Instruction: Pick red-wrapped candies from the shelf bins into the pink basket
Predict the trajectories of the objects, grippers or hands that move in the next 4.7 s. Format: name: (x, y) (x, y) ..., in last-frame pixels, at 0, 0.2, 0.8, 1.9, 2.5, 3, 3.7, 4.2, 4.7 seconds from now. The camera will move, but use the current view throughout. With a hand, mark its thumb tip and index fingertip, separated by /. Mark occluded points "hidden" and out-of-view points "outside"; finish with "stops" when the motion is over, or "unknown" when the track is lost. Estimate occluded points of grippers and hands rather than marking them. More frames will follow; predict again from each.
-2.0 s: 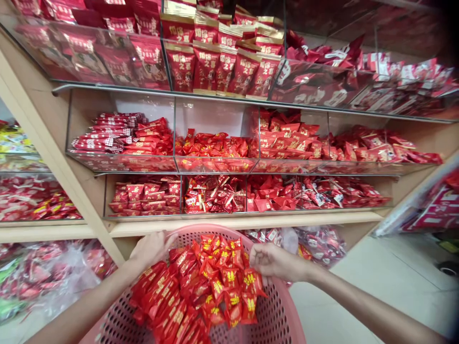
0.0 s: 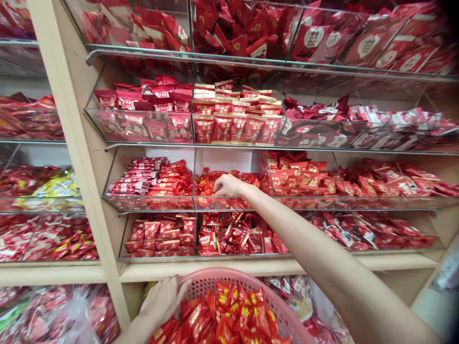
pink perforated basket: (219, 319) (218, 318) (219, 320) (218, 318) (216, 308) (218, 316) outside outside outside
red candy with yellow print: hidden hidden hidden (221, 176) (219, 167) (244, 209) (276, 264) (294, 323) (280, 317)
right hand: (218, 195)/(215, 194) (216, 190)/(214, 190) (221, 172)/(221, 175) (224, 167)/(224, 164) (219, 168)/(224, 160) (249, 217)/(246, 198) (284, 270)/(271, 250) (301, 337)/(280, 308) (290, 331)/(271, 299)

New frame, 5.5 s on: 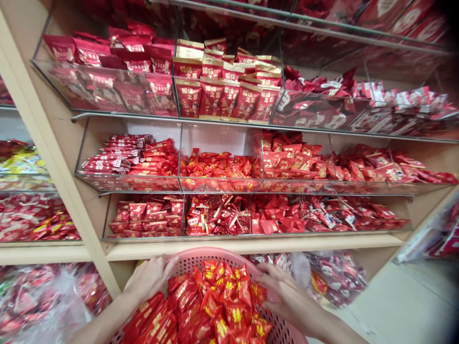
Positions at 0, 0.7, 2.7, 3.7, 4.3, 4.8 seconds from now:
pink perforated basket: (204, 311) (205, 296) (204, 295) (201, 331) (201, 338) (201, 340)
red candy with yellow print: hidden (238, 171) (225, 203) (218, 263) stops
right hand: (269, 304)/(252, 281) (237, 165)/(239, 166) (230, 197)/(224, 193) (220, 269)/(219, 260) stops

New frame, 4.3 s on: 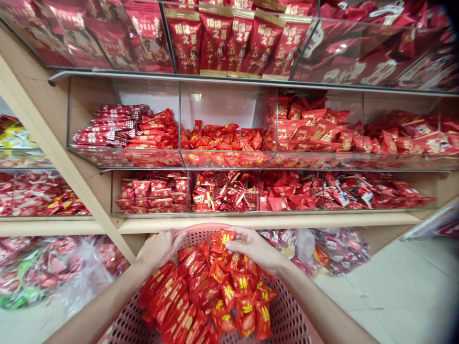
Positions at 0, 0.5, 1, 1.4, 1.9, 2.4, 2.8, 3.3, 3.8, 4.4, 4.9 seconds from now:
pink perforated basket: (209, 299) (209, 300) (210, 303) (211, 303) (211, 305) (209, 297) (209, 270) (212, 265) (214, 260) stops
red candy with yellow print: (225, 239) (226, 237) (227, 235) (253, 257) (265, 289) hidden hidden hidden hidden hidden hidden
right hand: (227, 244)/(221, 238) (227, 242)/(224, 238) (228, 238)/(225, 231) (253, 266)/(251, 259) (272, 298)/(264, 287) (269, 295)/(267, 290) (258, 276)/(263, 273) (243, 139)/(247, 137) (244, 142)/(244, 139) (244, 143)/(244, 140) (245, 129)/(245, 133)

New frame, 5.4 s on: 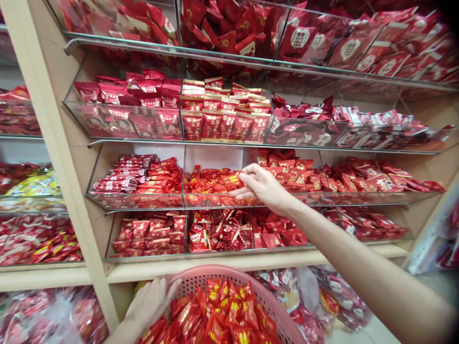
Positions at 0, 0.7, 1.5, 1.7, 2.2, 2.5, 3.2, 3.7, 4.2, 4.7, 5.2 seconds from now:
pink perforated basket: (210, 323) (209, 341) outside outside outside outside outside (210, 340) (209, 316) (208, 308) (212, 313)
red candy with yellow print: (232, 181) (235, 265) (249, 294) (262, 300) (246, 305) (239, 321) hidden hidden hidden hidden hidden
right hand: (239, 176)/(243, 176) (244, 257)/(242, 261) (251, 306)/(247, 268) (267, 311)/(256, 275) (250, 318)/(233, 276) (245, 339)/(229, 317) outside outside (227, 192)/(227, 190) (225, 191)/(226, 190) (238, 203)/(241, 204)

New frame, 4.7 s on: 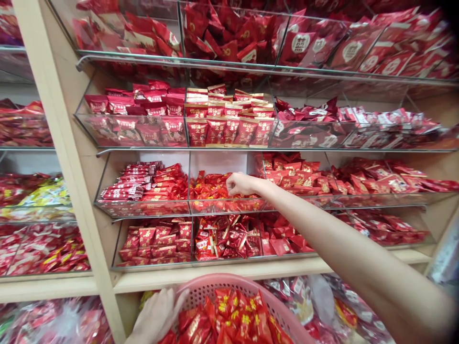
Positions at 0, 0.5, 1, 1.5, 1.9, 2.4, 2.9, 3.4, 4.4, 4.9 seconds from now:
pink perforated basket: (218, 321) (222, 326) (212, 338) (212, 338) (212, 338) (212, 338) (212, 338) (212, 338) outside outside
red candy with yellow print: hidden (235, 210) (221, 280) (222, 281) (217, 290) (217, 299) (217, 300) (215, 299) outside hidden
left hand: (166, 304)/(187, 288) (169, 303)/(186, 289) (195, 284)/(197, 283) (213, 283)/(215, 293) (205, 294)/(216, 279) (213, 287)/(215, 288) (210, 288)/(212, 295) (208, 284)/(210, 290) (254, 343)/outside outside
right hand: (231, 196)/(232, 195) (246, 209)/(249, 210) (233, 273)/(236, 279) (234, 277)/(236, 281) (224, 300)/(219, 283) (220, 310)/(219, 292) (225, 302)/(228, 306) (226, 301)/(232, 309) (240, 268)/(240, 269) (240, 271)/(238, 272)

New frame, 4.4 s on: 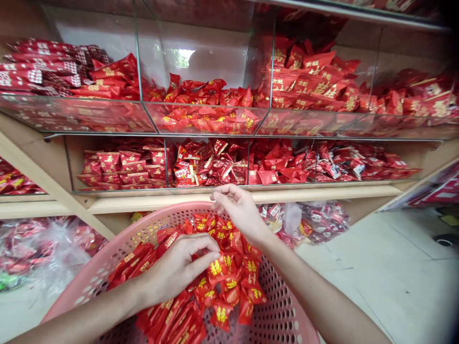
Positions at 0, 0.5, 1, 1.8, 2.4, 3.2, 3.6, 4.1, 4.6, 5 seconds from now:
pink perforated basket: (190, 289) (185, 293) (178, 293) (186, 251) (191, 245) (191, 254) (190, 274) (189, 284) stops
left hand: (220, 253)/(223, 265) (232, 284)/(229, 297) (217, 245)/(217, 252) (181, 205)/(172, 204) (177, 207)/(172, 202) (178, 207)/(172, 202) (180, 207)/(172, 206) stops
right hand: (214, 193)/(213, 194) (212, 196)/(212, 197) (211, 196)/(211, 198) (211, 186)/(210, 191) (239, 112)/(239, 98) (245, 97)/(241, 90) (264, 22)/(275, 51) (249, 258)/(257, 269) (241, 283)/(246, 287) (235, 281)/(241, 282)

